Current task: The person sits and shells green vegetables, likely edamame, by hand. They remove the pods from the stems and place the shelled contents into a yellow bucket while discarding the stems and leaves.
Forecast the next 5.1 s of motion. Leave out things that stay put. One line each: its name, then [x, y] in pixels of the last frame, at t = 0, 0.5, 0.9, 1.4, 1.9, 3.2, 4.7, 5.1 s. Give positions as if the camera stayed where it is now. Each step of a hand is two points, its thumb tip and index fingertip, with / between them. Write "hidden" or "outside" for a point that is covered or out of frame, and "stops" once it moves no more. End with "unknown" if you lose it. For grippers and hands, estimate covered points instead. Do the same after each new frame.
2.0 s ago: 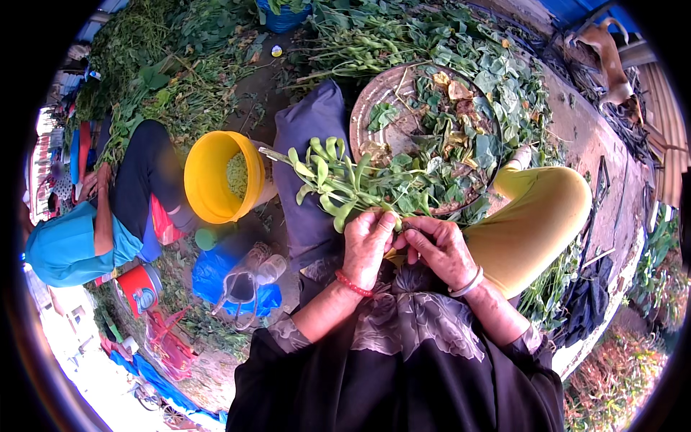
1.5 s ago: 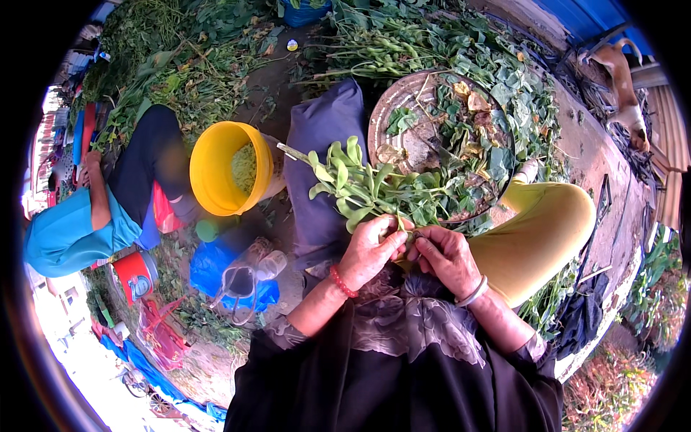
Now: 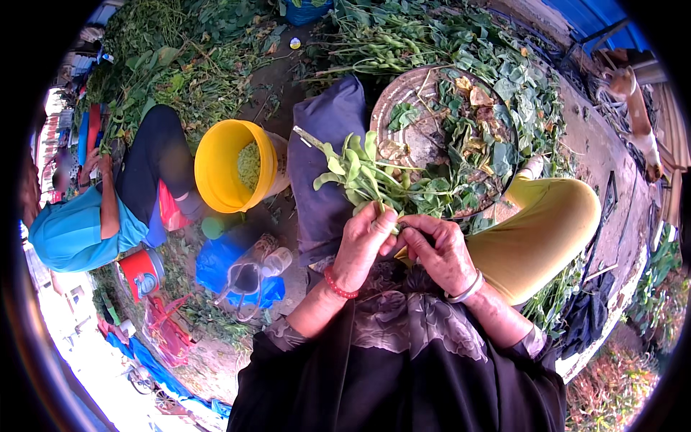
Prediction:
short soybean stalk with pods: [373, 181] [362, 180] [362, 179] [368, 185] [366, 195] [349, 227] [646, 331] [563, 272]
left hand: [394, 210]/[397, 219] [386, 228]/[395, 216] [379, 211]/[390, 205] [389, 215]/[395, 215] [389, 230]/[387, 236] [378, 283]/[394, 282] [358, 197]/[364, 197] [346, 161]/[354, 165]
right hand: [408, 231]/[397, 228] [379, 196]/[389, 181] [401, 194]/[400, 184] [410, 239]/[407, 226] [398, 246]/[389, 249] [403, 213]/[402, 214] unknown

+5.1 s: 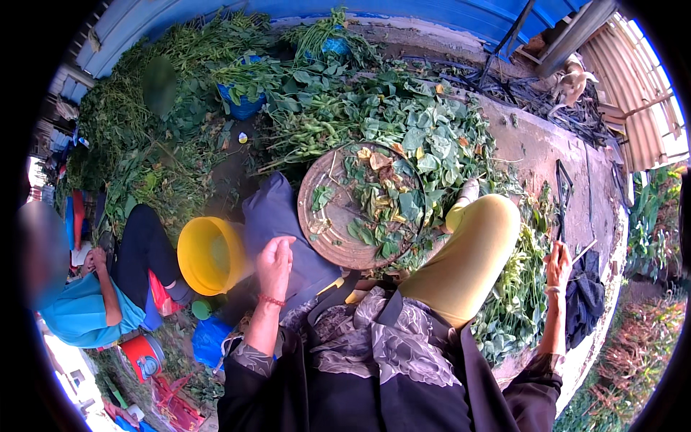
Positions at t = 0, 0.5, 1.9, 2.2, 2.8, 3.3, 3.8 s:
bunch of leafy soybean stalks: [308, 138] [308, 138] [374, 49] [369, 32] [337, 194] [319, 194] [324, 181]
long soybean stalk with pods: hidden hidden hidden hidden hidden [326, 236] [428, 162]
left hand: [286, 241]/[294, 242] [216, 246]/[216, 242] [235, 213]/[227, 206] [232, 214]/[225, 207] [279, 210]/[278, 194] [311, 255]/[305, 233] [335, 214]/[340, 178]
right hand: [553, 248]/[552, 245] [413, 180]/[413, 171] [423, 70]/[432, 64] [444, 95]/[444, 56] [395, 250]/[391, 236] [326, 258]/[300, 215] [470, 138]/[474, 125]

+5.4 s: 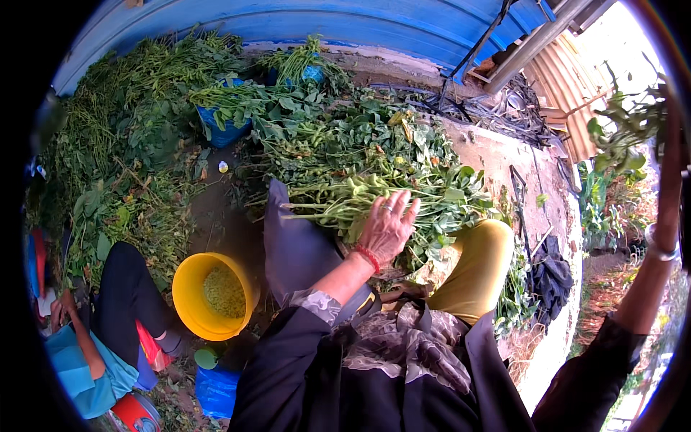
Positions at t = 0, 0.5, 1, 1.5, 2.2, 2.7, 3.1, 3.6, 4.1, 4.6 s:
bunch of leafy soybean stalks: [378, 203] [363, 202] stops
long soybean stalk with pods: [637, 124] [365, 249] [360, 253] [359, 252] [360, 241] [362, 243] [362, 247] [362, 249] [357, 249] [353, 246]
left hand: [414, 226]/[417, 197] [344, 301]/[343, 294] [352, 279]/[347, 277] [359, 277]/[359, 271] [350, 260]/[355, 265] [355, 264]/[354, 264] [352, 265]/[358, 269] [354, 268]/[359, 269] [349, 281]/[356, 268] [349, 276]/[352, 273]
right hand: [658, 134]/[661, 120] [397, 234]/[391, 231] [361, 284]/[363, 275] [372, 270]/[372, 273] [377, 275]/[368, 270] [377, 280]/[367, 272] [376, 279]/[365, 283] [377, 280]/[367, 280] [364, 270]/[366, 268] [352, 268]/[354, 260]

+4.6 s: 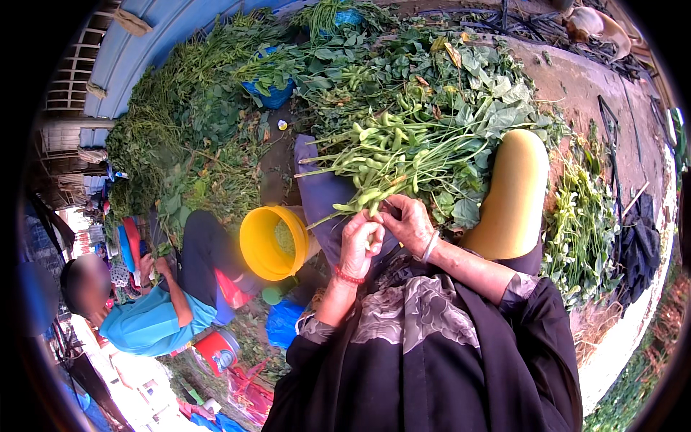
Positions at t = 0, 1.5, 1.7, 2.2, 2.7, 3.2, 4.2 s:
long soybean stalk with pods: [380, 192] hidden hidden hidden [393, 182] [386, 182] [387, 192]
left hand: [374, 224]/[378, 221] [394, 214]/[401, 211] [399, 218]/[403, 212] [397, 211]/[404, 211] [403, 217]/[409, 216] [382, 206]/[391, 205] [388, 206]/[398, 210]
right hand: [378, 216]/[383, 207] [400, 193]/[403, 192] [400, 194]/[404, 193] [406, 193]/[407, 189] [403, 197]/[411, 196] [393, 210]/[397, 200] [413, 225]/[404, 214]

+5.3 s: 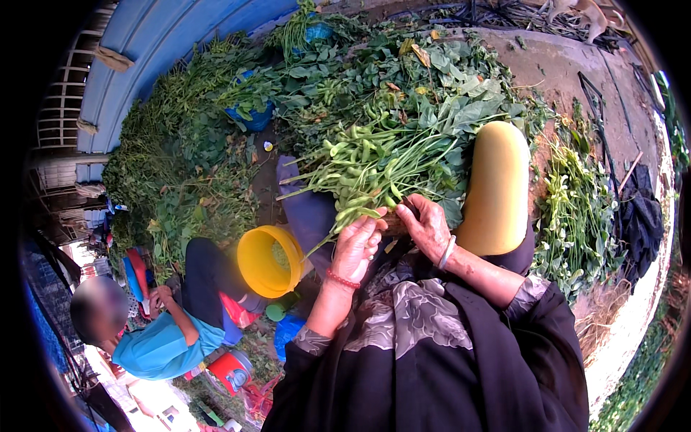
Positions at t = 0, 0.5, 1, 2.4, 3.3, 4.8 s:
left hand: [372, 219]/[381, 211] [390, 201]/[397, 204] [390, 203]/[393, 208] [373, 225]/[377, 222] [384, 211]/[391, 214] [402, 194]/[410, 195]
right hand: [400, 209]/[406, 212] [410, 216]/[405, 209] [407, 220]/[400, 221] [406, 208]/[399, 206] [404, 230]/[403, 224] [420, 209]/[419, 203]

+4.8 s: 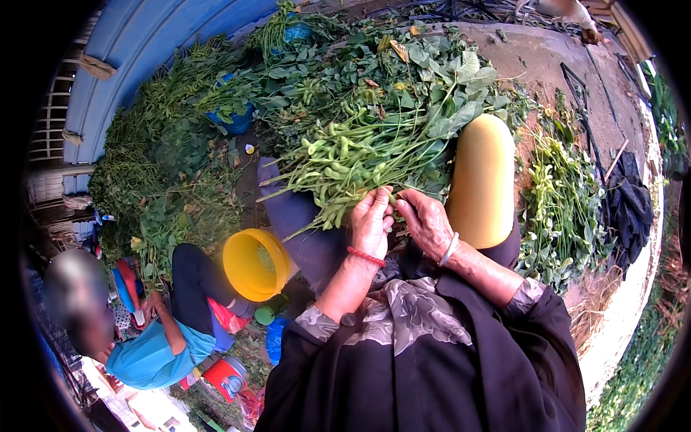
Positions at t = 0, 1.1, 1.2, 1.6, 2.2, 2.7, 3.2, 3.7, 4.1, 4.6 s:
long soybean stalk with pods: [351, 197] [343, 194] [343, 194] [342, 197] [344, 201] [342, 202] [344, 201] [334, 202] [331, 201] [338, 209]
left hand: [382, 190]/[390, 191] [370, 198]/[380, 195] [370, 199]/[380, 195] [369, 213]/[380, 194] [374, 196]/[379, 198] [377, 198]/[381, 205] [372, 196]/[382, 194] [366, 196]/[371, 189] [366, 196]/[370, 186] [354, 223]/[366, 227]
right hand: [400, 204]/[400, 198] [388, 175]/[388, 170] [385, 174]/[386, 169] [384, 184]/[381, 173] [388, 207]/[388, 203] [388, 209]/[379, 210] [390, 211]/[386, 214] [341, 214]/[342, 203] [340, 209]/[337, 202] [365, 205]/[369, 199]

